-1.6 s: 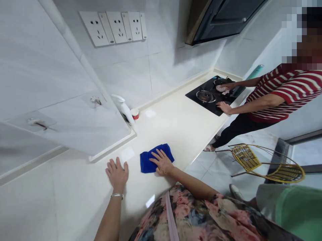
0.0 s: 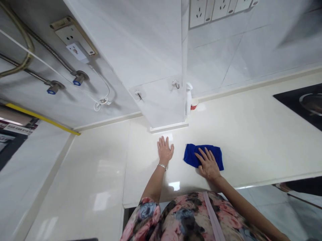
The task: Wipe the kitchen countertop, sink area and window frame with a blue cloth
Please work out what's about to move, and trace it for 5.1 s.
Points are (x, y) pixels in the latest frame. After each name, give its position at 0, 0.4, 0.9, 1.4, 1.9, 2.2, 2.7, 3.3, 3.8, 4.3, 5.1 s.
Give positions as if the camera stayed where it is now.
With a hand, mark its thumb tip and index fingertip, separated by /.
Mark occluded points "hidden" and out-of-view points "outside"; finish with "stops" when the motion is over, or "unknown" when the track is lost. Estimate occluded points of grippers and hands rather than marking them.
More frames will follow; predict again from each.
blue cloth: (203, 157) (203, 157) (202, 155) (202, 156) (269, 158) (280, 130) (223, 104) (198, 141) (244, 169) (305, 146) (216, 107)
left hand: (172, 145)/(167, 137) (172, 145)/(167, 137) (171, 144)/(167, 136) (171, 143)/(166, 136) (172, 142)/(166, 135) (170, 143)/(165, 136) (169, 145)/(165, 137) (171, 143)/(166, 136) (170, 144)/(166, 137) (158, 147)/(149, 140) (155, 147)/(146, 144)
right hand: (201, 165)/(195, 153) (201, 166)/(195, 153) (200, 165)/(194, 152) (196, 165)/(194, 155) (267, 162)/(265, 156) (270, 128)/(279, 124) (214, 104)/(219, 99) (193, 149)/(189, 138) (246, 176)/(238, 162) (295, 143)/(306, 139) (208, 110)/(210, 104)

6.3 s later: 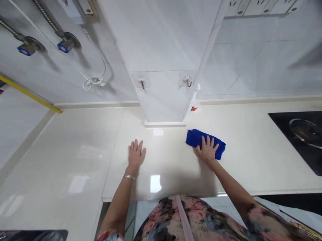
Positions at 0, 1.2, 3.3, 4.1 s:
blue cloth: (205, 143) (150, 128) (215, 171) (149, 164)
left hand: (143, 149)/(140, 142) (121, 154)/(115, 148) stops
right hand: (199, 145)/(203, 137) (153, 132)/(147, 128) (214, 164)/(225, 159) (140, 163)/(142, 149)

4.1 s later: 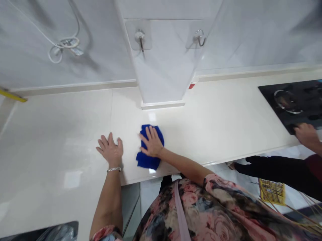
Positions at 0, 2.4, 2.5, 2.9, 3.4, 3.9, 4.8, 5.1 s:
blue cloth: (150, 147) (240, 148) (228, 150) (213, 155) (186, 132) (187, 118) (132, 139) (132, 141)
right hand: (141, 147)/(141, 133) (235, 145)/(243, 141) (221, 148)/(229, 143) (204, 151)/(208, 143) (178, 134)/(179, 124) (178, 117)/(184, 110) (125, 149)/(122, 136) (148, 143)/(142, 137)

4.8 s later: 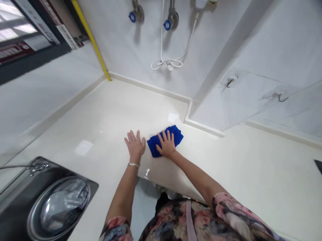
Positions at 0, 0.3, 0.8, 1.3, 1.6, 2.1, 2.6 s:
blue cloth: (165, 141) (166, 142) (164, 142) (163, 122) (167, 112) (174, 105) (169, 120)
left hand: (143, 138)/(138, 131) (148, 140)/(146, 134) (173, 140)/(167, 133) (173, 123)/(171, 117) (178, 114)/(177, 108) (183, 104)/(184, 104) (178, 122)/(180, 120)
right hand: (156, 145)/(158, 133) (178, 151)/(175, 143) (186, 168)/(181, 158) (186, 170)/(180, 158) (187, 171)/(180, 158) (186, 170)/(181, 157) (187, 167)/(182, 156)

